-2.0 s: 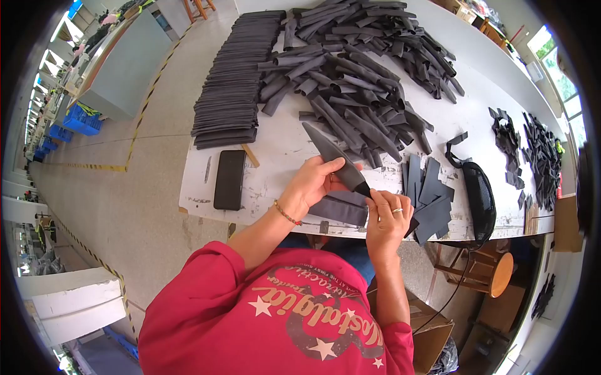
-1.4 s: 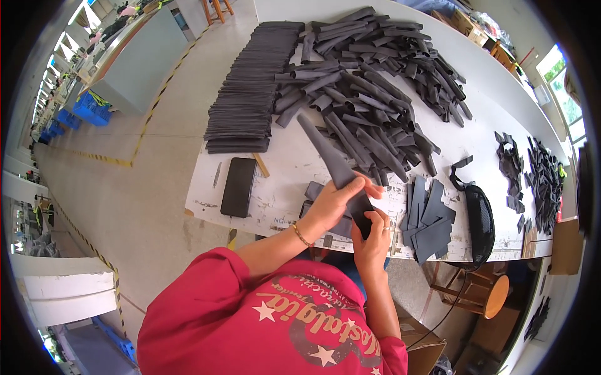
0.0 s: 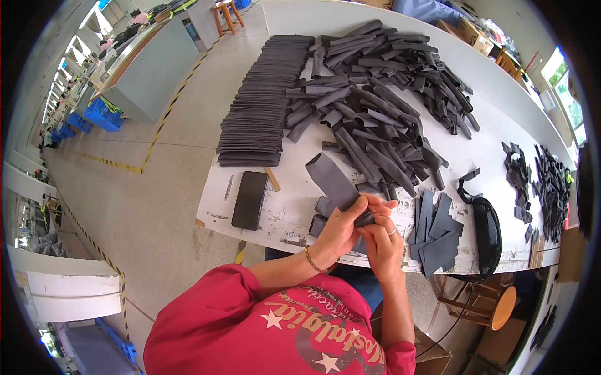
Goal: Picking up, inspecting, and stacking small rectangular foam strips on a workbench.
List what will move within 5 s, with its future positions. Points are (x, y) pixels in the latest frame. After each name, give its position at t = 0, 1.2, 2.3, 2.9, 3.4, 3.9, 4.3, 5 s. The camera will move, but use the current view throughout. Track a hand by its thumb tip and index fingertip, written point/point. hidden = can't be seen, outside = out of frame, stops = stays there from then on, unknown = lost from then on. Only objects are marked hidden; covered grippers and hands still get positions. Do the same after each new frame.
dark gray fabric sleeve: (338, 187) (326, 178) (343, 186) (346, 189) (345, 212) (355, 221) stops
dark rectangular foam strip: hidden hidden hidden hidden hidden hidden (441, 212) (432, 201)
left hand: (361, 199)/(376, 202) (330, 167)/(351, 164) (339, 182)/(346, 179) (345, 181)/(348, 181) (330, 192)/(327, 194) (346, 162)/(342, 164) (351, 151)/(348, 151) (347, 194)/(354, 191)
right hand: (364, 229)/(368, 228) (377, 220)/(378, 225) (363, 216)/(369, 213) (369, 218)/(375, 210) (383, 218)/(382, 222) (415, 226)/(417, 228) (445, 220)/(446, 222) (435, 212)/(440, 199)

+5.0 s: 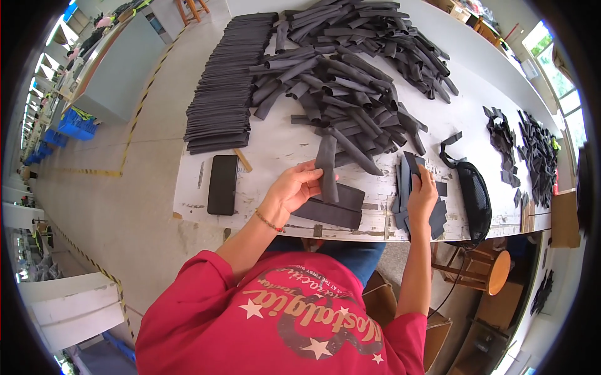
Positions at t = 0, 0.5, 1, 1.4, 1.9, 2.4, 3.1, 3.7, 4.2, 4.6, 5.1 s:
dark gray fabric sleeve: (327, 167) (273, 139) (262, 166) (258, 170) (279, 155) (301, 167) (307, 165) (297, 158) (291, 161) (296, 167) (294, 170)
dark rectangular foam strip: (412, 167) (360, 201) (374, 200) (364, 204) (349, 207) (339, 203) (342, 195) (332, 198) (329, 202) hidden hidden
left hand: (319, 166)/(327, 163) (295, 158)/(304, 159) (262, 157)/(265, 147) (250, 165)/(253, 164) (279, 145)/(279, 145) (308, 161)/(308, 152) (309, 160)/(309, 148) (327, 171)/(340, 160) (326, 173)/(339, 167) (315, 168)/(333, 158) (310, 171)/(329, 165)
right hand: (417, 177)/(421, 164) (352, 212)/(366, 207) (366, 210)/(376, 210) (358, 214)/(369, 215) (344, 214)/(355, 194) (339, 219)/(347, 197) (347, 207)/(349, 194) (327, 205)/(341, 182) (324, 205)/(331, 194) (334, 210)/(338, 205) (335, 209)/(338, 205)

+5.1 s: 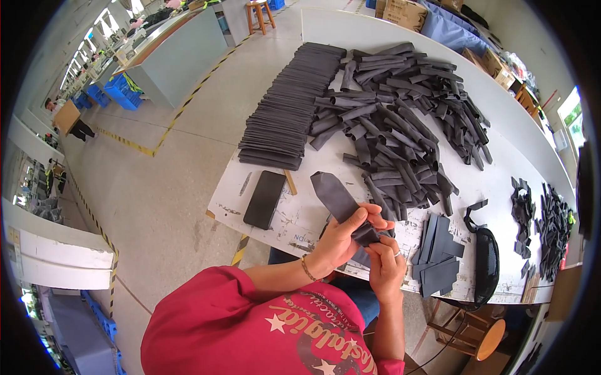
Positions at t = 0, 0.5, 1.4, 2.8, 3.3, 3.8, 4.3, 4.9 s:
dark gray fabric sleeve: (342, 205) (345, 205) (356, 207) (352, 218) (354, 250) stops
dark gray fabric sleeve: (377, 194) (377, 194) (377, 194) (377, 194) (377, 194) (388, 211) (379, 199) (355, 190)
left hand: (359, 209)/(375, 208) (362, 209)/(378, 209) (340, 180)/(356, 173) (328, 193)/(332, 190) (334, 228)/(327, 226) (377, 198)/(367, 197) (369, 200)/(373, 195) (359, 198)/(366, 195)
right hand: (369, 248)/(373, 245) (366, 243)/(372, 241) (380, 232)/(381, 235) (387, 235)/(386, 238) (381, 258)/(388, 257) (436, 238)/(440, 242) (435, 242)/(435, 242) (438, 227)/(444, 231)

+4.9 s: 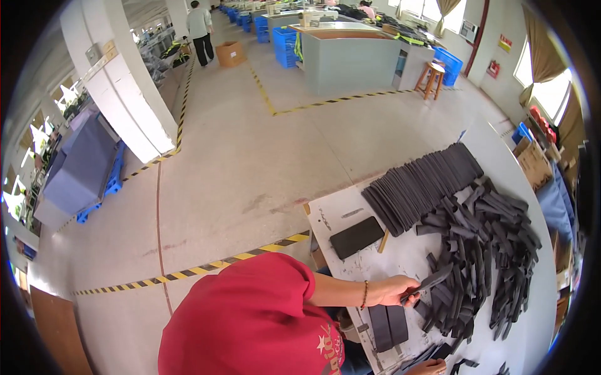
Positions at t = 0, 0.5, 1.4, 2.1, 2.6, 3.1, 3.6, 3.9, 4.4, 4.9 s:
dark gray fabric sleeve: (427, 283) (420, 261) (426, 284) (425, 289) (425, 277) (425, 277) (426, 277) (428, 280) (430, 281) (432, 275)
dark rectangular foam strip: (439, 353) (433, 350) (411, 331) (420, 327) (419, 326) (415, 329) (414, 328) (418, 327) (426, 318) (418, 318)
left hand: (418, 291)/(423, 292) (417, 263)/(427, 269) (422, 287)/(426, 289) (425, 285)/(424, 290) (423, 282)/(427, 284) (422, 278)/(427, 282) (423, 279)/(427, 283) (424, 282)/(428, 285) (425, 290)/(430, 289) (432, 301)/(437, 305)
right hand: (441, 353)/(441, 359) (424, 350)/(425, 354) (403, 315)/(417, 317) (415, 315)/(415, 321) (414, 320)/(422, 318) (400, 333)/(426, 324) (399, 333)/(415, 332) (407, 330)/(423, 326) (420, 327)/(428, 324) (411, 318)/(427, 315)

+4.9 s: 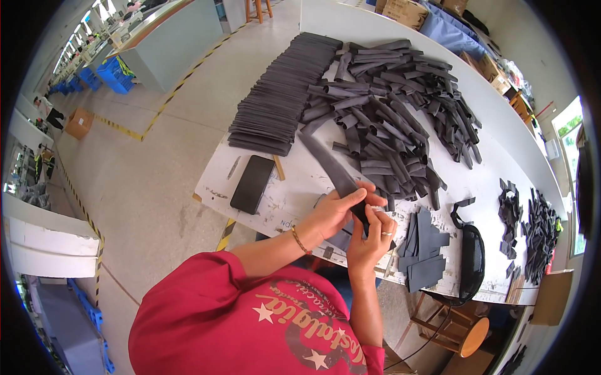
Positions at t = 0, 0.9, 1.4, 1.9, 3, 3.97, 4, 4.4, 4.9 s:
dark gray fabric sleeve: (333, 169) (333, 170) (340, 175) (337, 185) (340, 184) (355, 203) (355, 205) (354, 227) (354, 227)
dark rectangular foam strip: (362, 214) (359, 218) (363, 234) hidden hidden hidden hidden hidden hidden
left hand: (361, 190)/(371, 189) (360, 187)/(366, 196) (362, 181)/(364, 188) (352, 180)/(362, 181) (349, 183)/(369, 185) (325, 172)/(330, 177) (326, 176)/(329, 181) (343, 185)/(341, 181) (383, 166)/(381, 165)
right hand: (358, 217)/(370, 205) (351, 229)/(356, 223) (352, 238)/(357, 234) (355, 233)/(360, 230) (353, 222)/(359, 221) (379, 220)/(376, 219) (380, 221)/(377, 221) (384, 234)/(390, 233) (416, 231)/(417, 230)

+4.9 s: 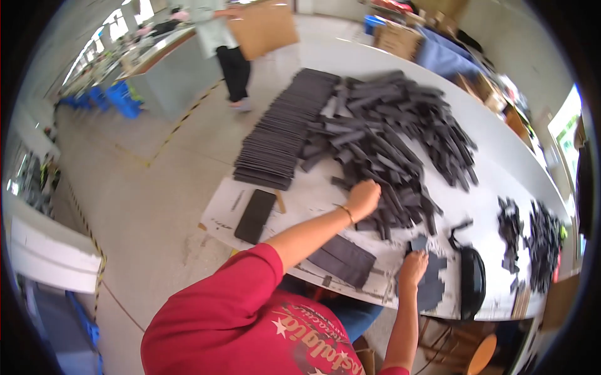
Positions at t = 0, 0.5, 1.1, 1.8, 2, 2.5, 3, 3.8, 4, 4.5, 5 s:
dark gray fabric sleeve: hidden (371, 189) (348, 203) (348, 207) (348, 206) (351, 204) (346, 208) (338, 205) (348, 210) (342, 213) (340, 215)
dark rectangular foam strip: (419, 246) (419, 233) (371, 252) (372, 242) (370, 240) (376, 242) (364, 247) (362, 250) hidden hidden hidden
left hand: (377, 195)/(375, 194) (374, 202)/(372, 199) (351, 199)/(353, 199) (355, 206)/(360, 202) (353, 206)/(358, 201) (356, 209)/(362, 197) (367, 217)/(377, 217) (357, 213)/(367, 213) (359, 208)/(371, 209) (359, 220)/(370, 222) (346, 191)/(350, 197)
right hand: (413, 255)/(414, 254) (424, 236)/(428, 230) (364, 261)/(377, 244) (373, 251)/(379, 240) (374, 251)/(380, 240) (375, 249)/(381, 238) (359, 249)/(374, 237) (358, 261)/(364, 256) (362, 260)/(368, 259) (359, 257)/(364, 257) (356, 262)/(362, 262)

